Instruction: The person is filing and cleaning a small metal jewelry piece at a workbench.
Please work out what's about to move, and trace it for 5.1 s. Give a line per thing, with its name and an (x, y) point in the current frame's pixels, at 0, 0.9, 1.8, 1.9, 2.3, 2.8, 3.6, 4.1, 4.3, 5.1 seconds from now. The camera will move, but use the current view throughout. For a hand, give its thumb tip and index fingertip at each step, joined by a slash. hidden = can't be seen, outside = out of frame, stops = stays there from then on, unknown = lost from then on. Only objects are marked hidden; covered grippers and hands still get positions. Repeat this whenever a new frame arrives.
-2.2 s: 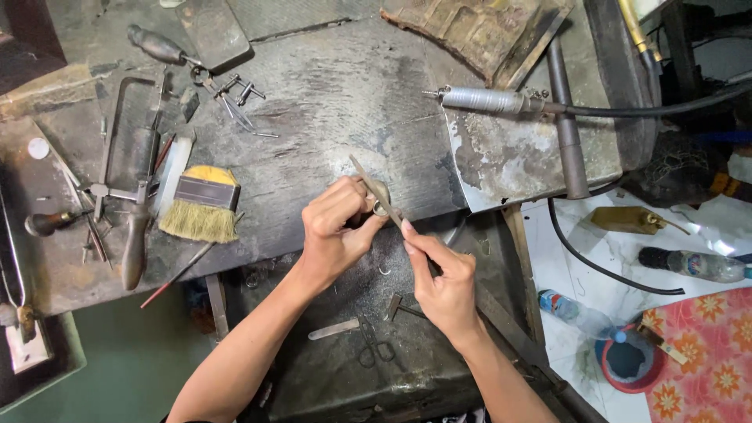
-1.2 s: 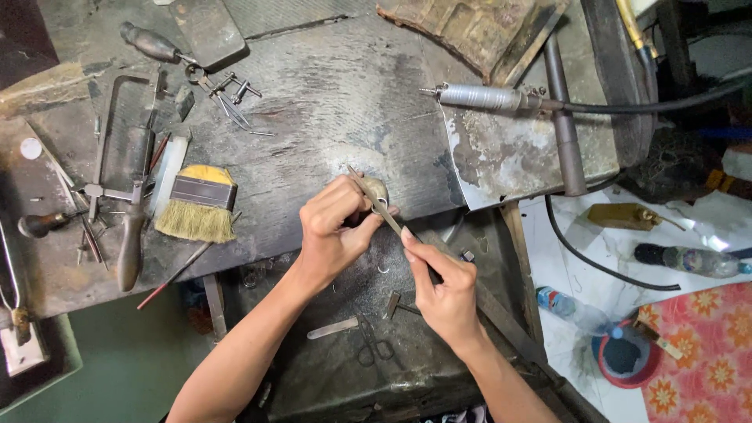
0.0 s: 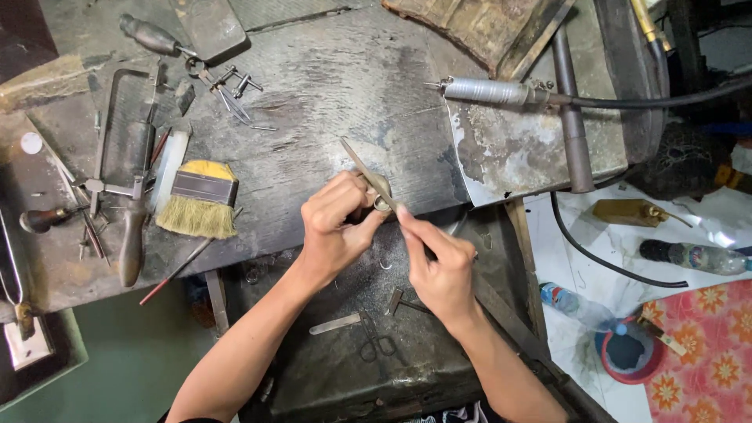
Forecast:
small silver ring: (383, 203) (383, 202) (384, 204) (382, 204) (382, 204) (385, 201) (377, 216) (312, 292) (285, 296) (333, 273)
long flat metal file: (374, 182) (381, 192) (371, 182) (380, 197) (376, 187) (383, 184) (404, 172) (413, 189) stops
wide yellow paintbrush: (203, 190) (203, 190) (203, 190) (203, 190) (203, 190) (203, 190) (203, 190) (203, 190) (178, 179) (441, 285)
left hand: (392, 195)/(365, 216) (391, 194)/(364, 215) (391, 193)/(364, 216) (391, 194)/(364, 217) (390, 193)/(363, 217) (392, 191)/(365, 212) (392, 224)/(379, 206) (325, 303)/(312, 283) (298, 304)/(285, 275) (346, 283)/(332, 263)
right hand: (411, 228)/(395, 217) (415, 238)/(400, 228) (414, 231)/(396, 221) (415, 242)/(401, 232) (413, 232)/(399, 222) (417, 228)/(403, 218) (427, 217)/(421, 196) (200, 218)/(191, 185) (189, 194)/(165, 128) (432, 295)/(474, 271)

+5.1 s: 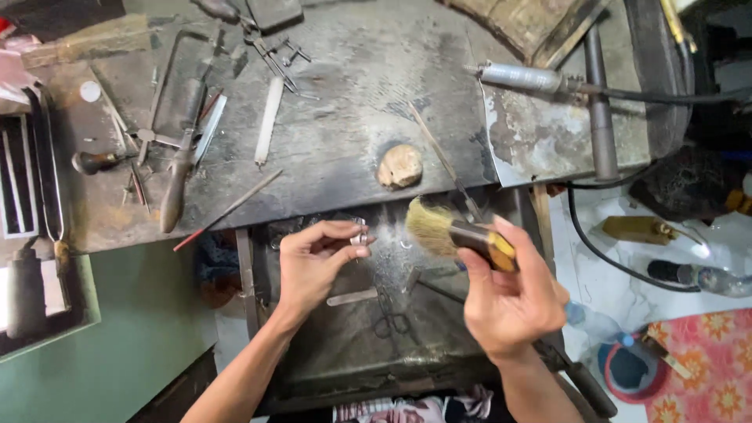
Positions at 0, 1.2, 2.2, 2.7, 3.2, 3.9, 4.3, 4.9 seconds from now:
small silver ring: (360, 239) (323, 229) (404, 225) (380, 215) (383, 213) (388, 211) (412, 146) (416, 159)
wide yellow paintbrush: (470, 237) (244, 144) stops
slim file with red handle: (229, 210) (229, 210) (229, 210) (229, 210) (229, 210) (292, 285) (458, 211) (447, 216)
left hand: (371, 249)/(360, 229) (329, 238)/(319, 225) (395, 230)/(398, 216) (379, 219)/(368, 208) (387, 226)/(385, 224) (389, 226)/(389, 206) (406, 153)/(411, 138) (409, 160)/(411, 155)
right hand: (460, 248)/(500, 228) (355, 197)/(345, 180) (391, 231)/(399, 234) (393, 224)/(403, 226) (309, 230)/(300, 233) (340, 330)/(322, 321) (453, 267)/(446, 254) (463, 268)/(450, 257)

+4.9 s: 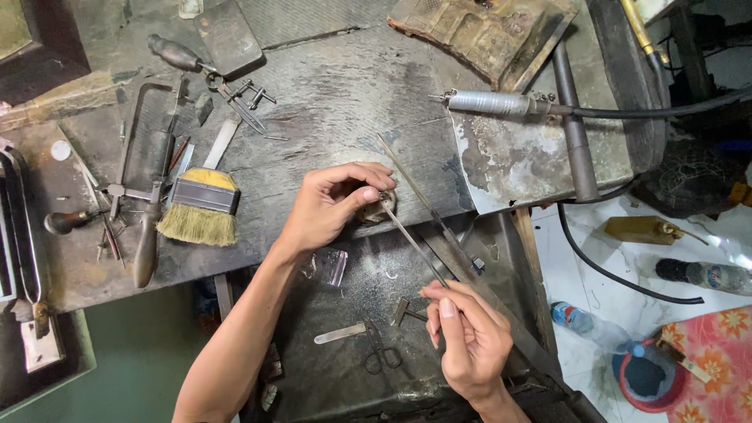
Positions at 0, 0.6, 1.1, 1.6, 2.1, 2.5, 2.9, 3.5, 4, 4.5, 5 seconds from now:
slim file with red handle: (421, 253) (418, 245) (396, 205) (395, 200) (407, 233) (402, 229) (396, 224) (411, 243) (397, 205) (391, 196) (393, 210)
left hand: (378, 197)/(379, 192) (386, 198)/(384, 188) (387, 197)/(371, 143) (386, 196)/(366, 137) (383, 199)/(366, 137) (383, 198)/(361, 136) (382, 200)/(365, 140) (383, 202)/(370, 146) stops
right hand: (441, 306)/(428, 295) (434, 292)/(434, 258) (417, 232)/(406, 217) (410, 231)/(396, 212) (418, 266)/(412, 239) (416, 255)/(403, 239) (415, 255)/(402, 238) (415, 268)/(412, 244) (415, 230)/(401, 209) (409, 217)/(392, 202) (414, 240)/(396, 219)

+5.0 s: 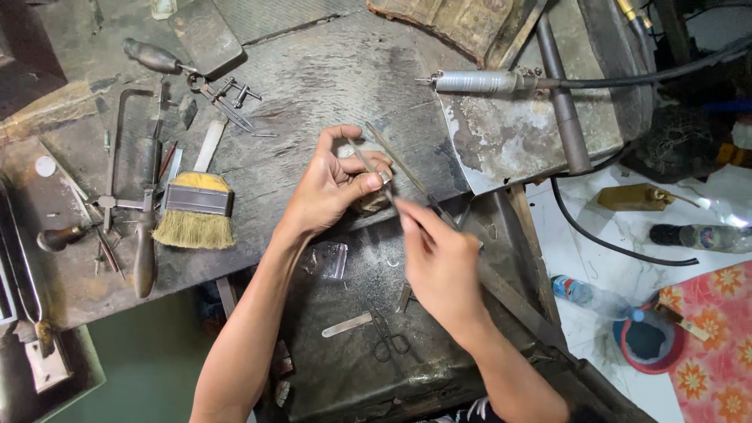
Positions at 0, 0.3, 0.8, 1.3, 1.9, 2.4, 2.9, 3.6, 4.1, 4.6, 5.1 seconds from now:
slim file with red handle: (388, 194) (391, 187) (388, 189) (404, 227) (394, 199) (385, 180) (427, 233) (427, 226) (399, 198) (387, 183) (385, 182)
left hand: (379, 185)/(358, 134) (380, 183)/(362, 134) (380, 184)/(361, 135) (376, 182)/(358, 135) (377, 182)/(358, 139) (376, 179)/(358, 137) (377, 182)/(382, 171) (377, 184)/(383, 173) (387, 185)/(388, 173) (378, 191)/(356, 123) (380, 189)/(339, 104)
right hand: (411, 222)/(392, 203) (413, 213)/(395, 196) (410, 215)/(394, 198) (418, 248)/(403, 229) (416, 226)/(402, 205) (404, 211)/(394, 184) (451, 271)/(437, 245) (445, 259)/(436, 231) (420, 219)/(403, 208) (404, 214)/(396, 190) (402, 212)/(395, 188)

